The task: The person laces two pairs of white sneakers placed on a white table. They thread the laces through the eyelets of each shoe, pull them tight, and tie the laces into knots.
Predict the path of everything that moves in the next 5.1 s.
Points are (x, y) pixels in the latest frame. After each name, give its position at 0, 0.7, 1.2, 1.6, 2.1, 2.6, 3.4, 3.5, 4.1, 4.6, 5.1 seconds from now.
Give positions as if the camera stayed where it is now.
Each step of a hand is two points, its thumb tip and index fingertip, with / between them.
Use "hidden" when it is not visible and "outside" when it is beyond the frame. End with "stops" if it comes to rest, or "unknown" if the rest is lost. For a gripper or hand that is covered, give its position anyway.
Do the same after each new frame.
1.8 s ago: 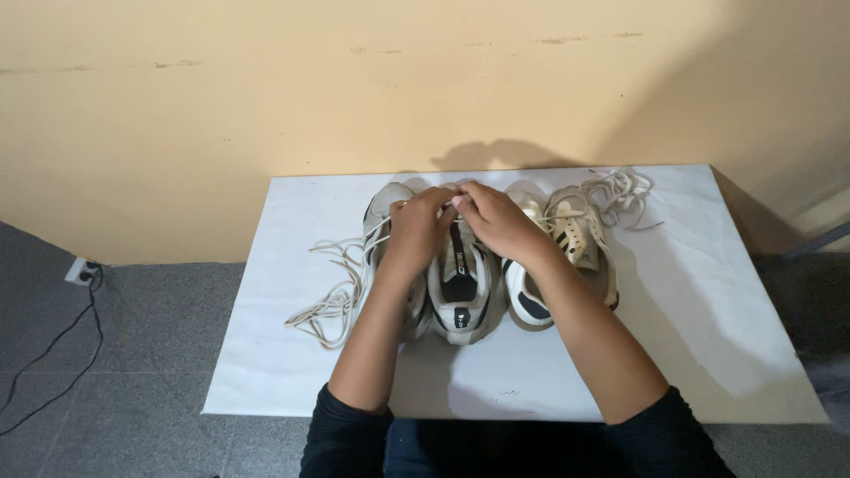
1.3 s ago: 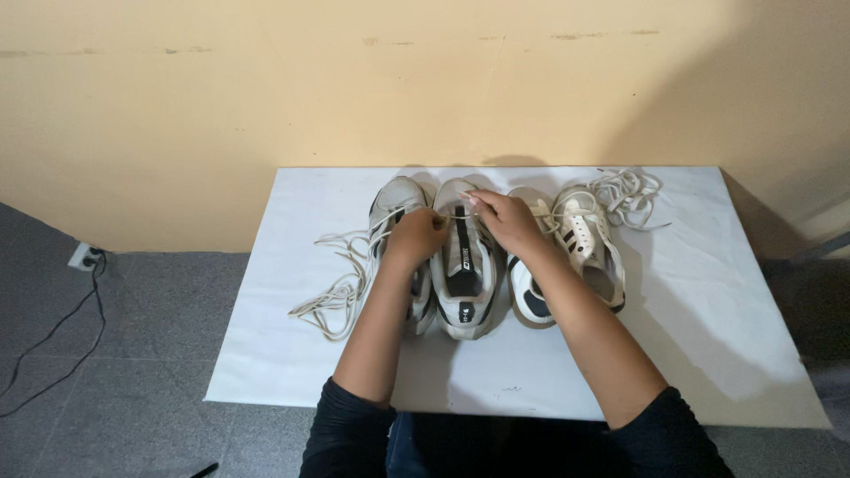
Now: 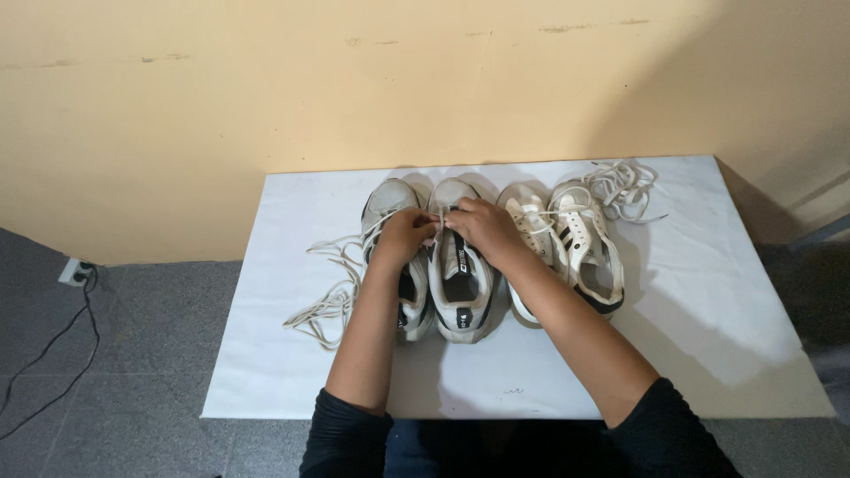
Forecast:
white shoelace: (440, 222) (417, 215) (397, 226) (440, 224) (398, 223) (443, 224) (426, 219) (440, 220) (447, 223) (435, 216) (425, 213)
left hand: (435, 227)/(437, 221) (356, 187)/(358, 190) (323, 215)/(306, 197) (439, 231)/(438, 226) (341, 217)/(335, 221) (438, 229)/(436, 225) (370, 215)/(362, 213) (404, 222)/(410, 201) (438, 228)/(435, 222) (409, 205)/(401, 202) (418, 203)/(415, 198)
right hand: (451, 227)/(451, 222) (450, 231)/(448, 222) (450, 232)/(449, 223) (453, 231)/(452, 222) (451, 232)/(450, 219) (453, 231)/(457, 218) (483, 201)/(473, 207) (479, 204)/(470, 208) (468, 226)/(461, 224) (460, 230)/(454, 217) (429, 252)/(440, 240)

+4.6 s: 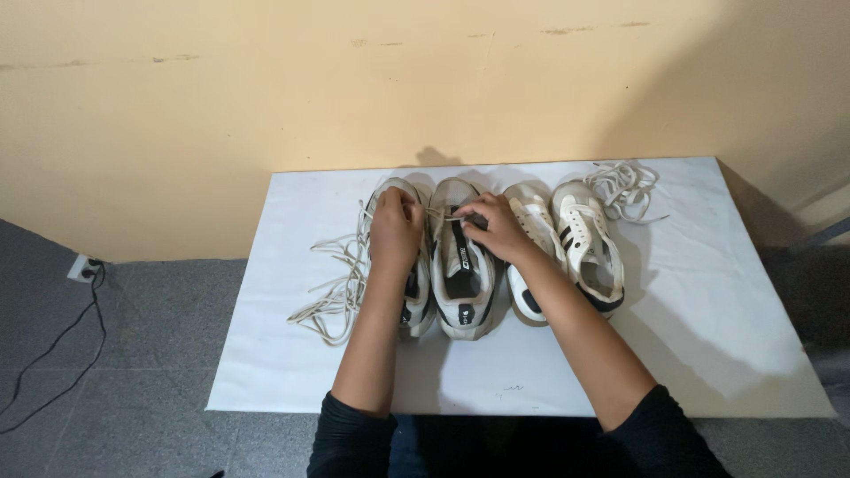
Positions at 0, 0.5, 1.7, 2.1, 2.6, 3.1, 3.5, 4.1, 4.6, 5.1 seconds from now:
grey sneaker with black tongue stripe: (412, 279) (412, 279) (362, 242) stops
white shoelace: (440, 215) (431, 211) (411, 217) (434, 210) (433, 210) (430, 207) (426, 204) (424, 206) (486, 194) (403, 215)
left hand: (414, 203)/(407, 200) (423, 202)/(420, 197) (381, 303)/(374, 268) (430, 224)/(430, 219) (432, 211)/(430, 209) (428, 232)/(430, 220) (425, 210)/(420, 209) (421, 208)/(415, 208) (419, 222)/(420, 209) (396, 214)/(409, 205)
right hand: (465, 229)/(459, 216) (434, 251)/(445, 239) (449, 241)/(449, 239) (451, 209)/(450, 206) (440, 217)/(443, 211) (443, 207)/(445, 203) (438, 207)/(443, 193) (436, 212)/(438, 212) (608, 143)/(583, 149) (410, 213)/(409, 221)

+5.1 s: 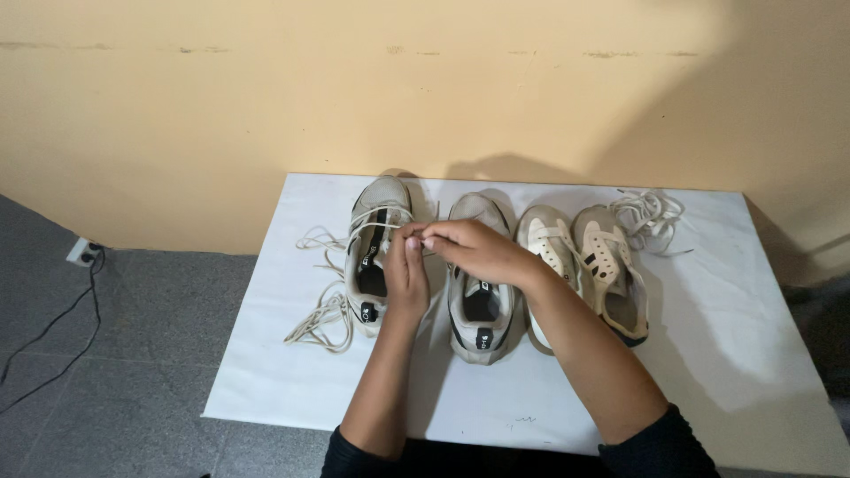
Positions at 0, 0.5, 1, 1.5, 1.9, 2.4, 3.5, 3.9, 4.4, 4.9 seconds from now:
white shoelace: (418, 239) (395, 235) (437, 229) (436, 241) (440, 247) (441, 249) (450, 243) (443, 238) (450, 240) (451, 242)
left hand: (412, 238)/(425, 228) (239, 270)/(276, 265) (433, 214)/(443, 221) (430, 242)/(429, 244) (436, 257)/(435, 256) (431, 263)/(433, 257) (450, 253)/(448, 240) (434, 243)/(437, 242) (450, 256)/(449, 249) (451, 260)/(451, 254)
right hand: (427, 240)/(425, 247) (500, 204)/(503, 224) (444, 222)/(435, 222) (455, 250)/(451, 246) (458, 253)/(452, 248) (458, 253)/(453, 247) (460, 238)/(463, 235) (466, 241)/(474, 245) (465, 258)/(469, 252) (469, 255)/(472, 251)

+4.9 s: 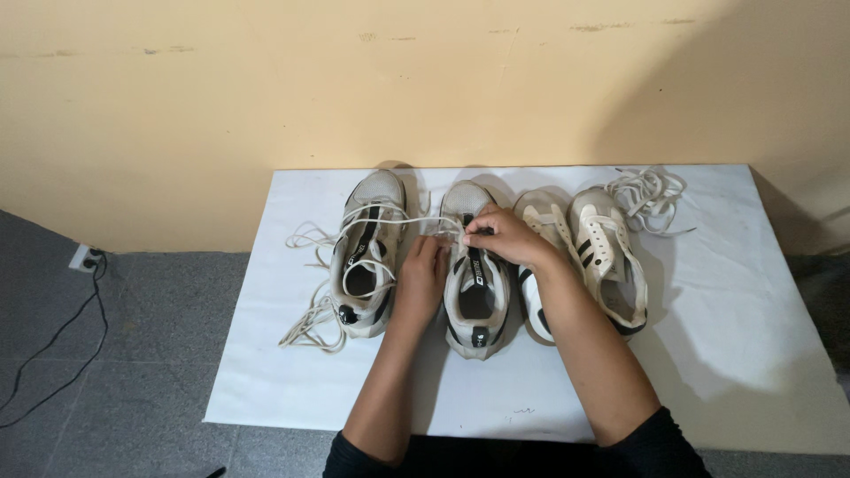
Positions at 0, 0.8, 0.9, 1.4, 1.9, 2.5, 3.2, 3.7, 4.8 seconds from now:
left hand: (444, 250)/(444, 243) (430, 260)/(427, 256) (431, 261)/(428, 257) (441, 261)/(439, 255) (436, 258)/(434, 251) (440, 257)/(436, 254) (445, 254)/(441, 248) (446, 259)/(446, 247) (442, 259)/(452, 245)

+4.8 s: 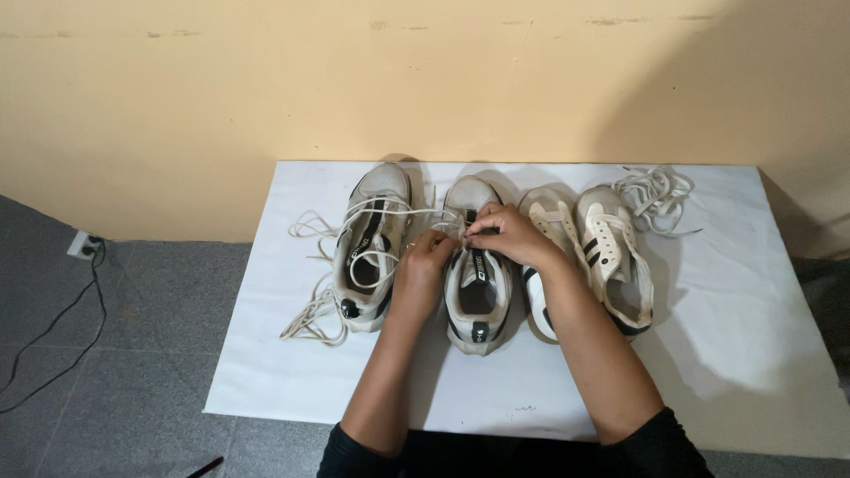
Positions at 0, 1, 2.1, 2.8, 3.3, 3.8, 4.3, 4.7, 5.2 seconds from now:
white shoelace: (454, 231) (455, 231) (460, 231) (598, 256) (516, 275) (499, 322) (463, 249) (443, 240) (412, 239)
left hand: (445, 254)/(456, 241) (449, 253)/(456, 240) (472, 240)/(460, 212) (442, 262)/(459, 264) (445, 374)/(455, 370) (452, 327)/(462, 323) (439, 261)/(447, 242) (434, 242)/(433, 236) (362, 227)/(368, 226)
right hand: (470, 245)/(466, 236) (466, 239)/(467, 238) (482, 228)/(478, 237) (849, 223)/(781, 243) (567, 224)/(552, 236) (486, 271)/(478, 268) (468, 259)/(459, 248) (472, 257)/(462, 245) (474, 261)/(464, 248)

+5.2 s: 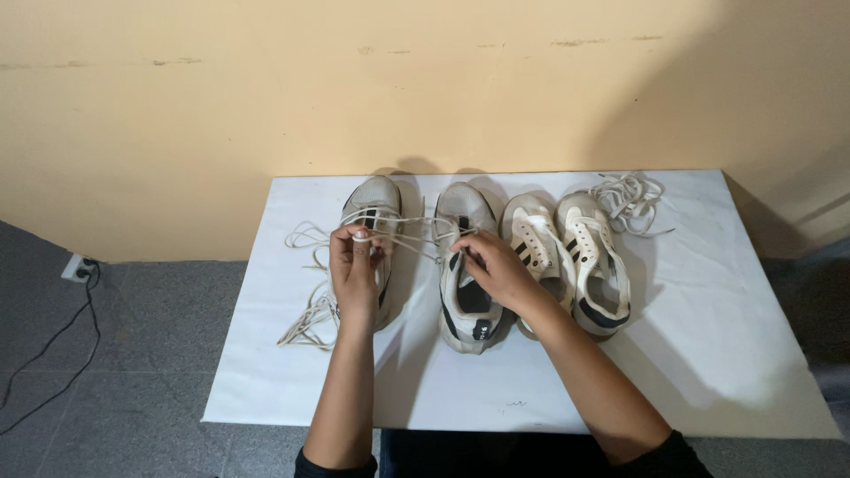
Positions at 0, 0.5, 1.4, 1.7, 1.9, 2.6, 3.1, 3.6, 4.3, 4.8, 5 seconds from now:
white shoelace: (405, 243) (397, 237) (290, 258) (330, 307) (330, 307) (433, 236) (436, 237) (437, 237) (434, 230) (436, 239) (436, 240)
left hand: (358, 232)/(363, 231) (354, 219)/(358, 213) (102, 288)/(119, 280) (198, 244)/(191, 247) (379, 251)/(381, 241) (432, 244)/(430, 241) (430, 244)/(428, 254) (429, 249)/(429, 247) (433, 238)/(428, 231) (429, 248)/(432, 253) (431, 251)/(432, 254)
right hand: (465, 262)/(455, 250) (466, 260)/(457, 250) (480, 253)/(468, 238) (460, 261)/(451, 248) (460, 263)/(453, 250) (491, 266)/(474, 257) stops

